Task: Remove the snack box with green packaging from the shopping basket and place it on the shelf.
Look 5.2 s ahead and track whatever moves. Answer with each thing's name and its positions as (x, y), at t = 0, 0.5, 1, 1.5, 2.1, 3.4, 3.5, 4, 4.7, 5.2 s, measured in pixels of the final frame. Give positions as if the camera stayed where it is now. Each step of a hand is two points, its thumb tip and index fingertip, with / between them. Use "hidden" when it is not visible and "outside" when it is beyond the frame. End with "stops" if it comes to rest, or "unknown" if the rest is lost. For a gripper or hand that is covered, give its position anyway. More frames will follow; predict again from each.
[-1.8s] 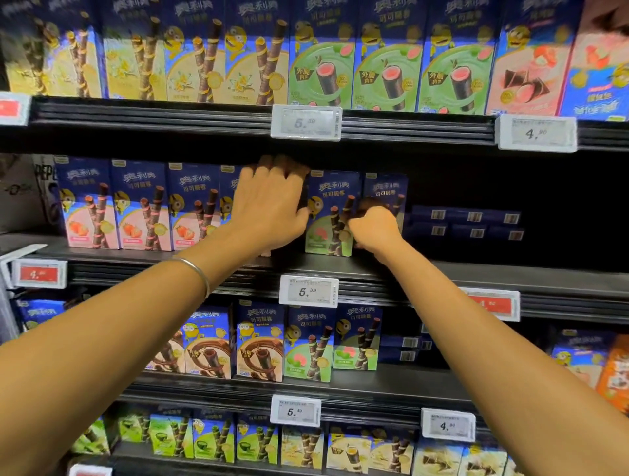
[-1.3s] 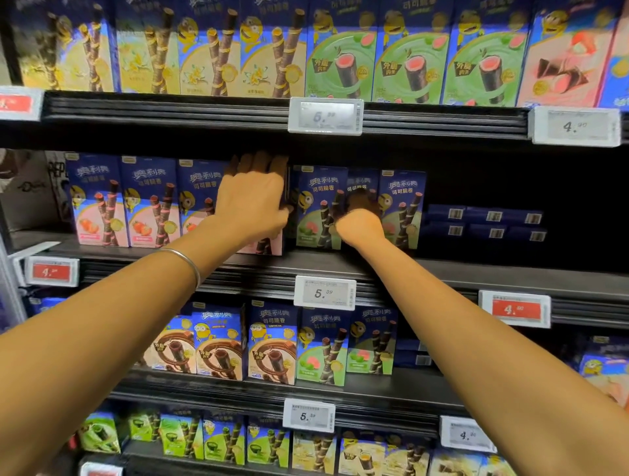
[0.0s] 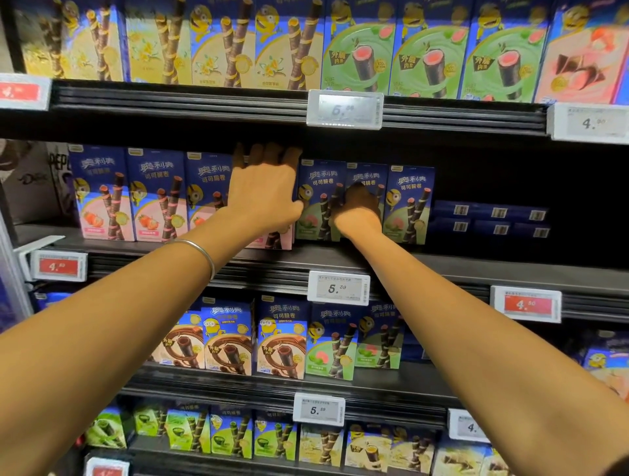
left hand: (300, 199)/(297, 141) (328, 198)/(311, 157) (367, 381)/(360, 355) outside outside outside outside outside outside outside
right hand: (334, 198)/(345, 201) (354, 210)/(359, 215) (494, 349)/(480, 338) outside outside outside outside outside outside outside

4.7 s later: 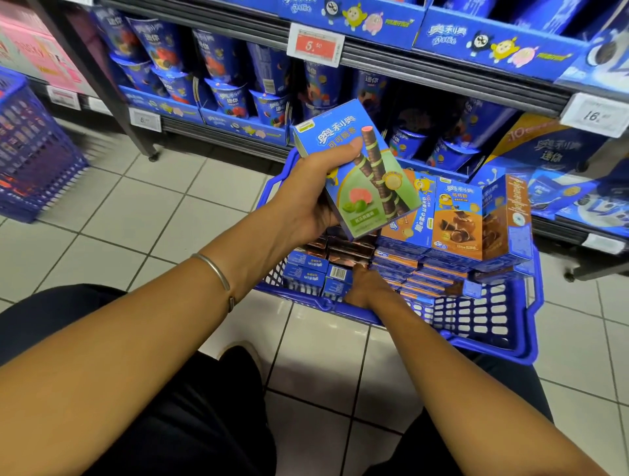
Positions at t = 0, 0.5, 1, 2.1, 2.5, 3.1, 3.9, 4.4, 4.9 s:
green and blue wafer roll box: (356, 169) (339, 134) (320, 132) (341, 175) (336, 97) hidden hidden hidden hidden
pair of green and blue wafer roll boxes: (338, 282) (383, 244) (487, 149) (395, 106) outside hidden hidden hidden hidden
left hand: (362, 151)/(368, 155) (342, 111)/(352, 118) (327, 110)/(329, 115) (281, 108)/(333, 124) (301, 35)/(337, 70) unknown
right hand: (341, 299)/(356, 276) (387, 247)/(397, 224) (529, 162)/(494, 165) (432, 144)/(409, 142) (432, 89)/(405, 110) unknown

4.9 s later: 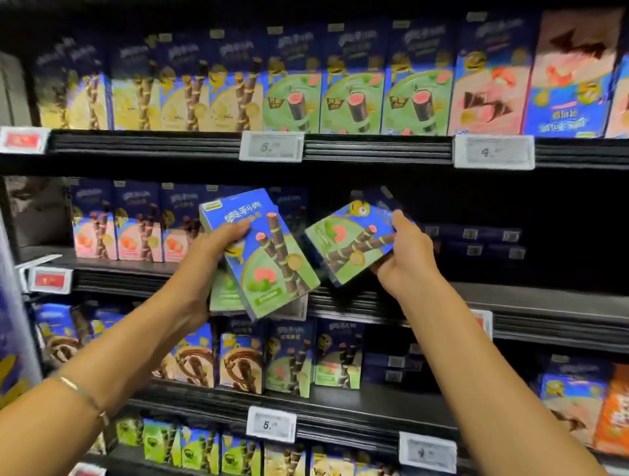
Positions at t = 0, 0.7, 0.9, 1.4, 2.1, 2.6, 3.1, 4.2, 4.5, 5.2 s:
green and blue wafer roll box: (369, 223) (369, 223) (369, 223) (363, 233) (344, 232) (346, 231) (343, 231) (349, 228) (347, 230) (353, 228)
green and blue wafer roll box: (260, 253) (241, 238) (251, 237) (254, 239) (262, 239) (264, 240) (262, 240) (274, 239) (277, 241) (278, 236)
pair of green and blue wafer roll boxes: (359, 236) (311, 212) (308, 209) (313, 215) stops
green and blue wafer roll box: (226, 290) (211, 265) (222, 264) (225, 267) (231, 265) (232, 265) (234, 267) (246, 266) stops
left hand: (249, 228)/(266, 241) (235, 215)/(246, 220) (239, 212)/(245, 214) (239, 215)/(245, 213) (246, 217)/(249, 216) (248, 218)/(251, 215) (247, 218)/(251, 216) (260, 216)/(261, 217) (262, 218)/(262, 218) (265, 215)/(265, 215)
right hand: (386, 214)/(378, 219) (300, 211)/(308, 213) (295, 214)/(303, 210) (335, 201)/(337, 184) (327, 249)/(332, 226) (322, 248)/(338, 234) (329, 235)/(330, 188) (336, 234)/(341, 218) (333, 233)/(355, 198) (361, 236)/(374, 233)

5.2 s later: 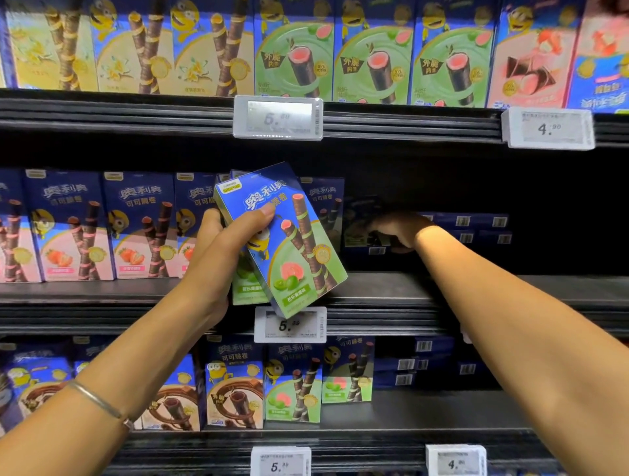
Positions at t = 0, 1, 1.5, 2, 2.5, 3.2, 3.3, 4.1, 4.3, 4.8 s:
green and blue wafer roll box: (367, 224) (371, 205) (371, 205) (371, 205) (371, 205) (371, 205) (371, 205) hidden hidden hidden
green and blue wafer roll box: (282, 239) (290, 243) (295, 239) (251, 224) (251, 227) (251, 235) (253, 234) (303, 214) (297, 214) (295, 216)
green and blue wafer roll box: (248, 280) (255, 281) (268, 282) (384, 220) (335, 220) (324, 218) (332, 219) stops
green and blue wafer roll box: hidden hidden hidden hidden hidden hidden hidden (382, 221) (397, 225) (373, 219)
left hand: (272, 213)/(256, 212) (280, 216)/(263, 214) (289, 203)/(266, 210) (257, 201)/(234, 198) (260, 202)/(234, 197) (260, 208)/(236, 204) (261, 207)/(238, 204) (305, 196)/(282, 193) (296, 207)/(273, 200) (294, 204)/(270, 197)
right hand: (355, 230)/(367, 225) (378, 231)/(378, 222) (296, 248)/(306, 231) (382, 238)/(382, 239) (338, 220)/(355, 217) (335, 226)/(349, 220) (340, 211)/(349, 212) (378, 237)/(383, 227) (393, 238)/(403, 233) (369, 226)/(378, 218)

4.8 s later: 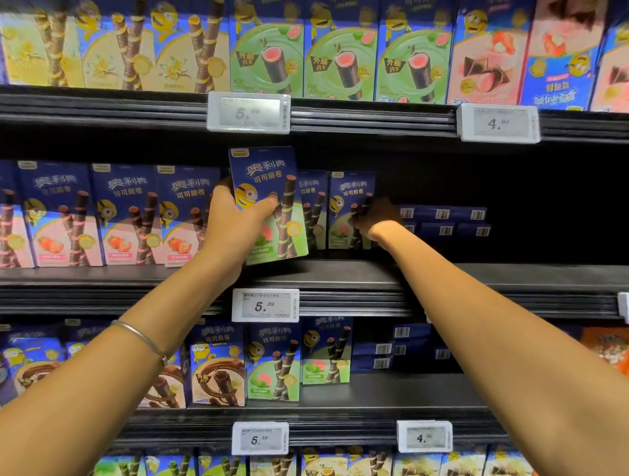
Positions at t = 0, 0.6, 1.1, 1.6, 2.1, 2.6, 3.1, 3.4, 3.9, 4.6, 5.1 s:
green and blue wafer roll box: (269, 204) (274, 207) (334, 213) (315, 214) (307, 213) stops
left hand: (272, 195)/(249, 188) (277, 199)/(258, 193) (327, 203)/(304, 198) (302, 223)/(297, 150) (279, 227)/(289, 155) (277, 225)/(288, 166) (295, 211)/(291, 152) (299, 265)/(276, 212) outside outside outside
right hand: (350, 218)/(359, 210) (342, 190)/(349, 196) (347, 224)/(346, 216) (338, 227)/(339, 229) (323, 219)/(332, 209) (328, 219)/(333, 208) (335, 220)/(336, 218) (378, 234)/(376, 226) outside outside outside

